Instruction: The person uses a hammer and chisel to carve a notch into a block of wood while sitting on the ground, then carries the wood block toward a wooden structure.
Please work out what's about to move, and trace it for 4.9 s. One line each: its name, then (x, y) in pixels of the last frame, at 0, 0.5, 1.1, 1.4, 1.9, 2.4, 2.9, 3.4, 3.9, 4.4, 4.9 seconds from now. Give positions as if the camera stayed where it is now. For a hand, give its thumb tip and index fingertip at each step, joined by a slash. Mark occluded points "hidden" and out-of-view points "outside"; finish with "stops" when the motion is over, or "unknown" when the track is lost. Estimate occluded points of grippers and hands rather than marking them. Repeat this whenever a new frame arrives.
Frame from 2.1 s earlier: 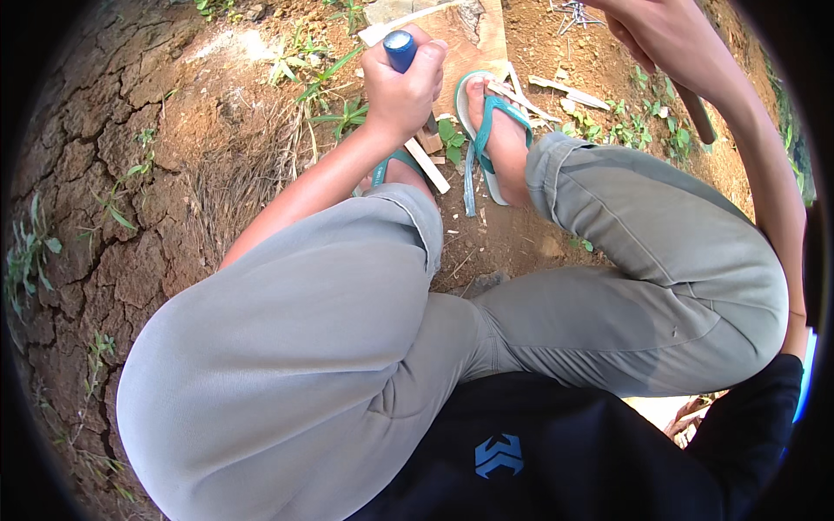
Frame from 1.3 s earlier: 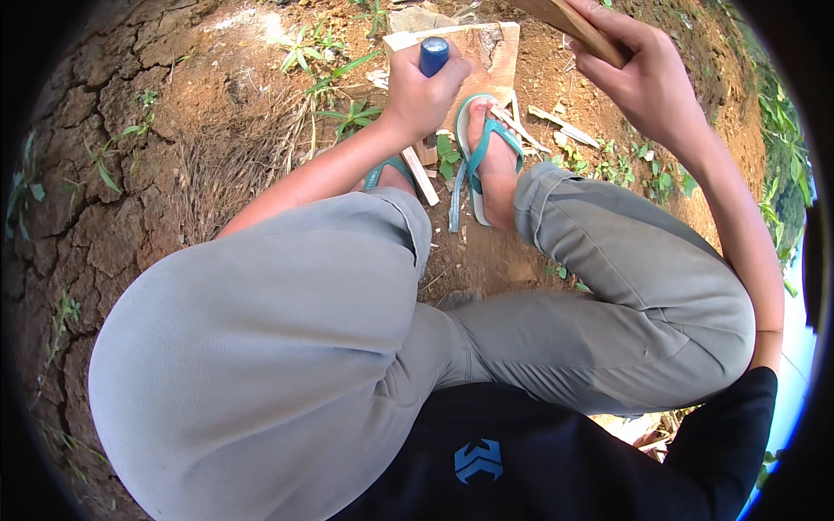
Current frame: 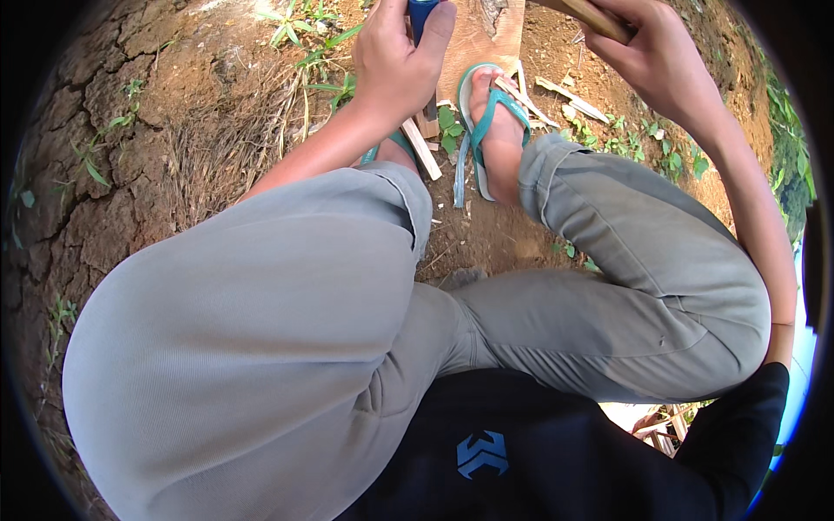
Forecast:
blue-handled chisel: (425, 33) (427, 52) (429, 56) (427, 58) (437, 61) (444, 87) (426, 68) (419, 63) (427, 59) (437, 69) (430, 65)
claw hammer with wooden handle: (573, 8) (621, 13) (594, 10) (587, 8) outside (523, 7) (609, 15) (575, 23) (548, 16) (544, 17) (560, 22)
left hand: (451, 11)/outside (446, 38)/(426, 47) (454, 41)/(434, 40) (448, 48)/(435, 41) (457, 61)/(444, 49) (463, 93)/(445, 80) (452, 62)/(443, 54) (432, 58)/(435, 46) (447, 50)/(439, 45) (465, 68)/(456, 55) (455, 60)/(444, 48)
right hand: (603, 28)/outside (612, 34)/outside (592, 39)/outside (602, 41)/outside (619, 30)/outside (603, 48)/outside (619, 37)/outside (604, 43)/outside (599, 46)/outside (609, 56)/outside (596, 50)/outside

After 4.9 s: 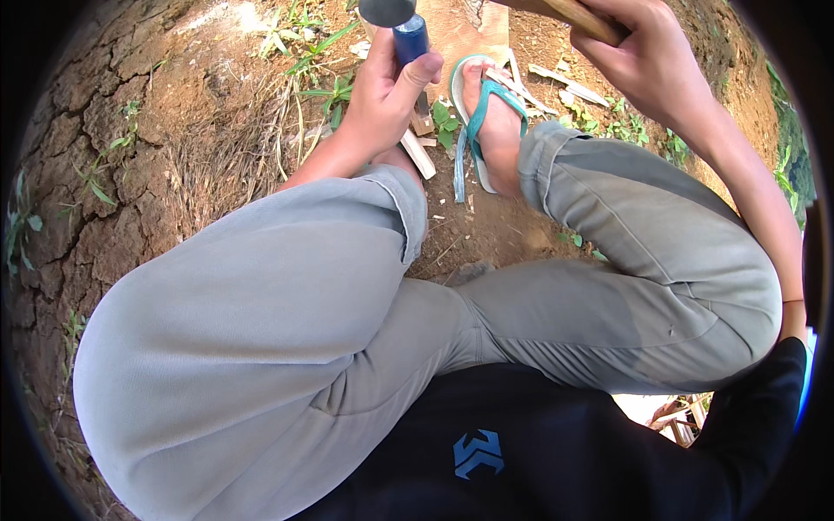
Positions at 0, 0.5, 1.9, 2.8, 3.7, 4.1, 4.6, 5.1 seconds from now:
blue-handled chisel: (414, 61) (415, 54) (411, 58) (401, 78) (420, 77) (407, 72) (420, 110) (394, 80)
claw hammer with wooden handle: (541, 5) (589, 10) outside outside (489, 28) (477, 2) (464, 7) outside
left hand: (438, 54)/(429, 43) (437, 45)/(427, 40) (434, 48)/(414, 42) (422, 71)/(412, 62) (439, 82)/(426, 66) (431, 73)/(419, 61) (440, 118)/(432, 99) (403, 81)/(396, 60)
right hand: (581, 30)/outside (591, 36)/outside (572, 26)/outside (573, 24)/outside (574, 58)/(532, 4) (552, 40)/outside (543, 51)/outside (570, 28)/outside

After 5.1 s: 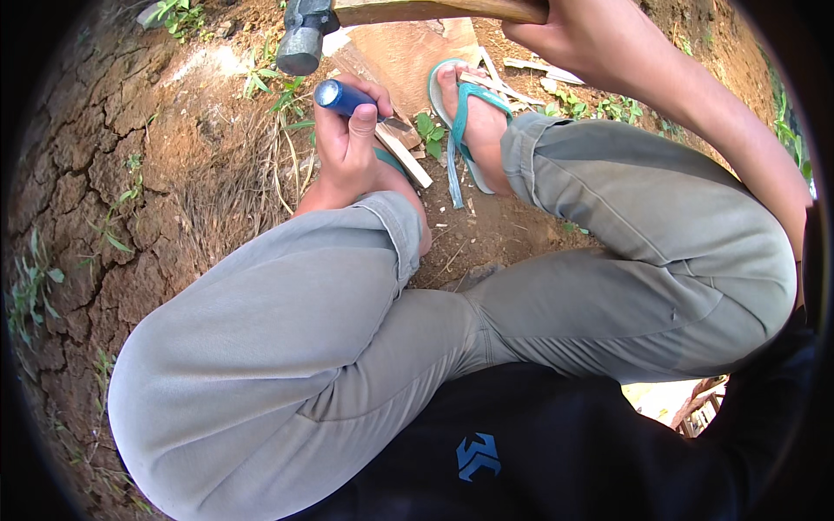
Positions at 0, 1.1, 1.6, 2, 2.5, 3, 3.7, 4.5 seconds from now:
blue-handled chisel: (361, 107) (334, 93) (336, 104) (342, 105) (359, 103) (366, 102) (365, 103) (376, 87)
claw hammer with wooden handle: (410, 7) outside outside outside (404, 33) (412, 45) (415, 2) (425, 22)
left hand: (367, 107)/(361, 86) (330, 83)/(336, 67) (335, 98)/(340, 84) (342, 101)/(344, 86) (367, 111)/(362, 80) (379, 111)/(380, 84) (373, 105)/(368, 85) (389, 83)/(382, 72)
right hand: (511, 18)/outside outside (531, 3)/outside (520, 10)/outside (490, 42)/(436, 2) (505, 52)/(445, 18) (517, 8)/outside (526, 27)/outside

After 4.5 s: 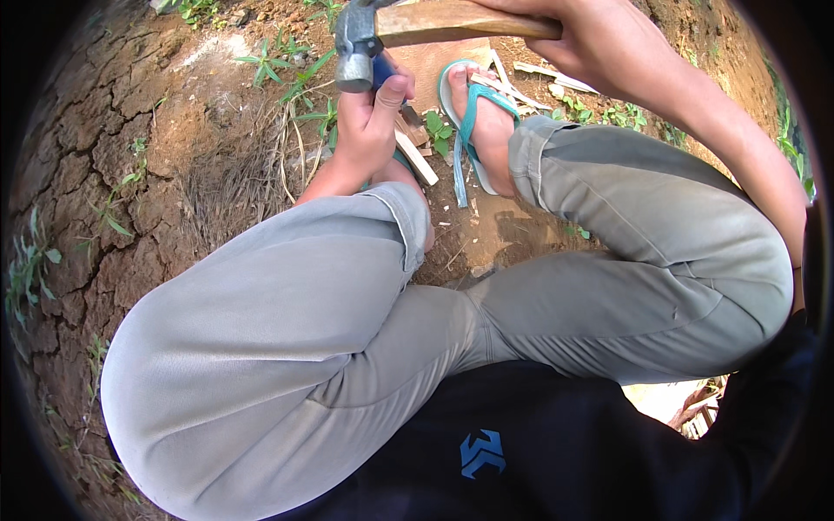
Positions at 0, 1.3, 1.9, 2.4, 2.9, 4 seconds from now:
blue-handled chisel: (390, 82) (384, 80) (396, 77) (396, 99) (385, 95) (393, 105)
claw hammer with wooden handle: (443, 21) (503, 2) (445, 23) (547, 11) (442, 9) (439, 53)
left hand: (403, 78)/(396, 68) (404, 70)/(395, 67) (411, 68)/(404, 65) (407, 93)/(404, 86) (405, 93)/(392, 79) (405, 108)/(393, 91)
right hand: (540, 32)/outside (533, 21)/outside (543, 43)/(481, 5) (536, 11)/outside (534, 22)/outside (531, 63)/(470, 27)

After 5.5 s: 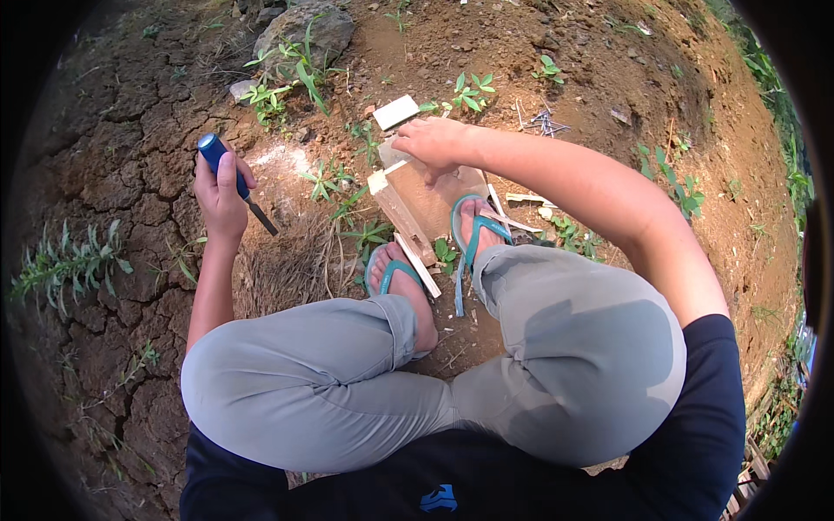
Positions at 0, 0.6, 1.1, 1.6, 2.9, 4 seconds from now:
blue-handled chisel: (235, 178) (284, 182) (291, 168) (297, 171) (293, 174) (291, 164)
notched wooden block: (430, 198) (459, 146) (424, 102) (424, 116) (438, 123) (448, 79)
left hand: (223, 150)/(233, 153) (311, 163)/(295, 169) (335, 158)/(319, 148) (341, 164)/(328, 155) (329, 157)/(320, 166) (316, 138)/(309, 154)
right hand: (431, 175)/(399, 146) (474, 133)/(466, 104) (476, 106)/(475, 74) (494, 120)/(494, 90) (476, 127)/(482, 107) (496, 125)/(545, 105)

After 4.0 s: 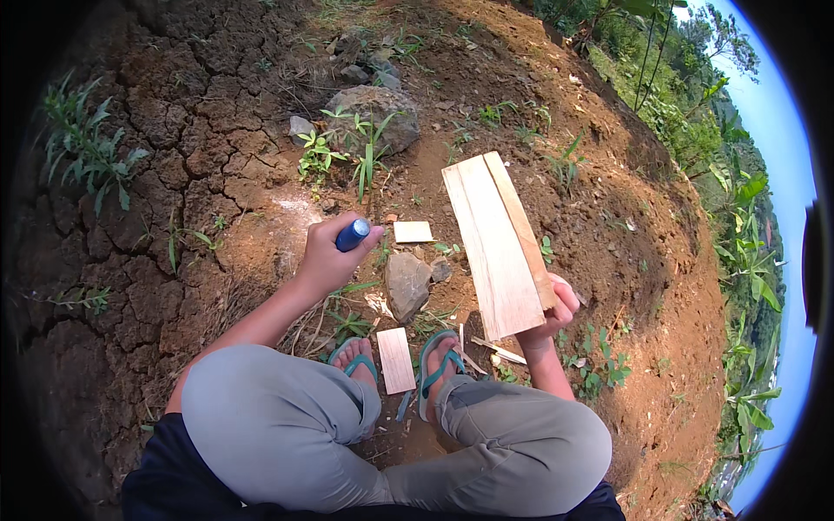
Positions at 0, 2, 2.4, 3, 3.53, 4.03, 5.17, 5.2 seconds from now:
blue-handled chisel: (349, 238) hidden (460, 205) (431, 246) (420, 207) (430, 214) (400, 211) (399, 209)
notched wooden block: (496, 245) outside outside outside outside outside outside outside
right hand: (507, 288)/(549, 289) outside outside outside outside outside outside outside

